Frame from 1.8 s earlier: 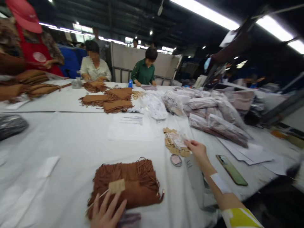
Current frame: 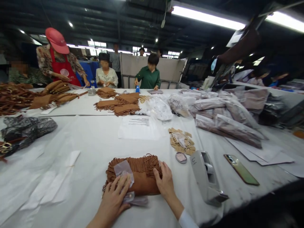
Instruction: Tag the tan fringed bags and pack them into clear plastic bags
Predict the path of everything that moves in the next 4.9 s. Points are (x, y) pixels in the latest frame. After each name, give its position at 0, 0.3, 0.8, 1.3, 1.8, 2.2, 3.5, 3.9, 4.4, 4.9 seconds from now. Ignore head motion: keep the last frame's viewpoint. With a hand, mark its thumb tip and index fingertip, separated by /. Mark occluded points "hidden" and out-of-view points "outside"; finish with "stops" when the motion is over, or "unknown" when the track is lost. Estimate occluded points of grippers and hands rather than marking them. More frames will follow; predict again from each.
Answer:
small translucent packet: (123, 172) (123, 177) (125, 170) (125, 162) stops
clear printed plastic bag: (138, 127) (138, 127) (138, 127) (138, 127) (140, 126) (140, 126) (139, 126) (134, 130) (133, 144) (133, 146)
left hand: (127, 200)/(131, 181) (122, 199)/(130, 184) (135, 189)/(137, 170) (132, 139)/(134, 137) (139, 139)/(141, 137) (140, 142)/(139, 135) (119, 122)/(116, 123) (113, 141)/(109, 141) (109, 164)/(108, 166) (111, 167)/(104, 167)
right hand: (154, 172)/(156, 164) (148, 179)/(148, 168) (178, 156)/(177, 154) (142, 135)/(143, 135) (142, 132)/(142, 134) (146, 126)/(145, 130) (157, 124)/(159, 126) (154, 143)/(154, 144) (153, 153)/(153, 158) (155, 158)/(157, 157)

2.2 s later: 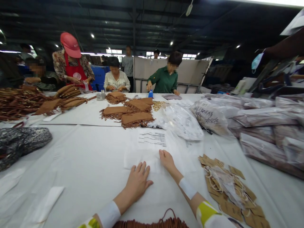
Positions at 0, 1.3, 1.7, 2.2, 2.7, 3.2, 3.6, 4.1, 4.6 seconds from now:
clear printed plastic bag: (151, 149) (150, 156) (143, 164) (138, 191) (138, 196) (140, 216) (136, 211) outside outside
left hand: (151, 180)/(150, 166) (119, 149)/(113, 152) (102, 194)/(95, 192) outside outside outside outside outside outside
right hand: (161, 150)/(160, 156) (184, 158)/(186, 164) (178, 199)/(178, 200) outside outside outside outside outside outside

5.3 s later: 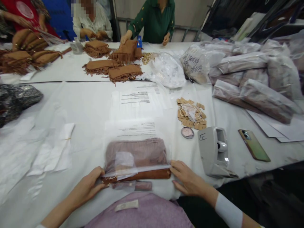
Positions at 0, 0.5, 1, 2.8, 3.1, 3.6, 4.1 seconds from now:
tan fringed bag: (136, 161) (136, 161) (132, 168) hidden (123, 140) (122, 142) (114, 158)
small translucent packet: (125, 165) (125, 165) (120, 172) hidden (116, 143) (114, 141) (109, 155)
clear printed plastic bag: (136, 149) (134, 150) (134, 167) (126, 147) (127, 152) (129, 149) (131, 153)
left hand: (105, 182)/(104, 178) (100, 181)/(101, 182) (101, 188)/(100, 197) (96, 178)/(99, 172) (93, 182)/(94, 183) (135, 165)/(139, 147) (111, 182)/(120, 169)
right hand: (173, 178)/(168, 172) (165, 171)/(162, 168) (165, 177)/(160, 174) unknown

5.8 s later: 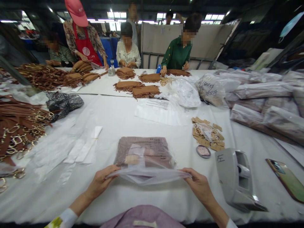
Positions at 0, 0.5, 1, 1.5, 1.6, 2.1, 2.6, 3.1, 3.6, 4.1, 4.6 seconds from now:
tan fringed bag: (144, 154) (143, 157) (140, 157) (142, 164) (142, 163) (143, 163) (144, 164) (143, 168) (143, 173) stops
clear printed plastic bag: (146, 160) (144, 159) (144, 158) (144, 163) (144, 163) (143, 165) (143, 167) (141, 168) (137, 171) (138, 170) (140, 170)
strip of clear tape: hidden hidden hidden hidden hidden hidden hidden hidden hidden (264, 204) outside
left hand: (114, 174)/(119, 170) (119, 173)/(118, 167) (113, 172)/(117, 174) (114, 165)/(116, 170) (114, 163)/(116, 165) (118, 163)/(117, 171) (115, 166)/(112, 170) (152, 187)/(156, 170) (150, 188)/(154, 172) stops
right hand: (183, 174)/(180, 172) (179, 163)/(177, 169) (183, 167)/(181, 165) (176, 167)/(175, 172) (177, 165)/(175, 170) (175, 170)/(176, 177) (172, 169)/(176, 180) (176, 168)/(176, 170) (263, 199)/(258, 195) (274, 219)/(267, 220) (245, 219)/(238, 223)

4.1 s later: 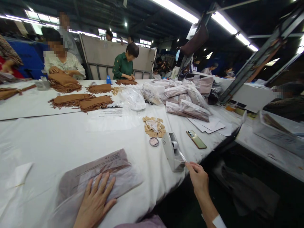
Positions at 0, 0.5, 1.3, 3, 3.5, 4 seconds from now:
clear printed plastic bag: (97, 186) (100, 185) (100, 181) (97, 189) (102, 179) (101, 179)
strip of clear tape: (183, 157) (180, 180) (114, 163) hidden hidden hidden
strip of clear tape: hidden hidden hidden (184, 169) (166, 165) (71, 192)
left hand: (114, 197)/(115, 179) (114, 197)/(115, 178) (113, 196)/(113, 176) (62, 206)/(58, 211) (60, 203)/(60, 210) (57, 202)/(58, 208)
right hand: (187, 163)/(186, 166) (178, 173)/(178, 178) (123, 167)/(127, 166) (186, 169)/(185, 172) (167, 171)/(170, 171) (85, 191)/(89, 192)

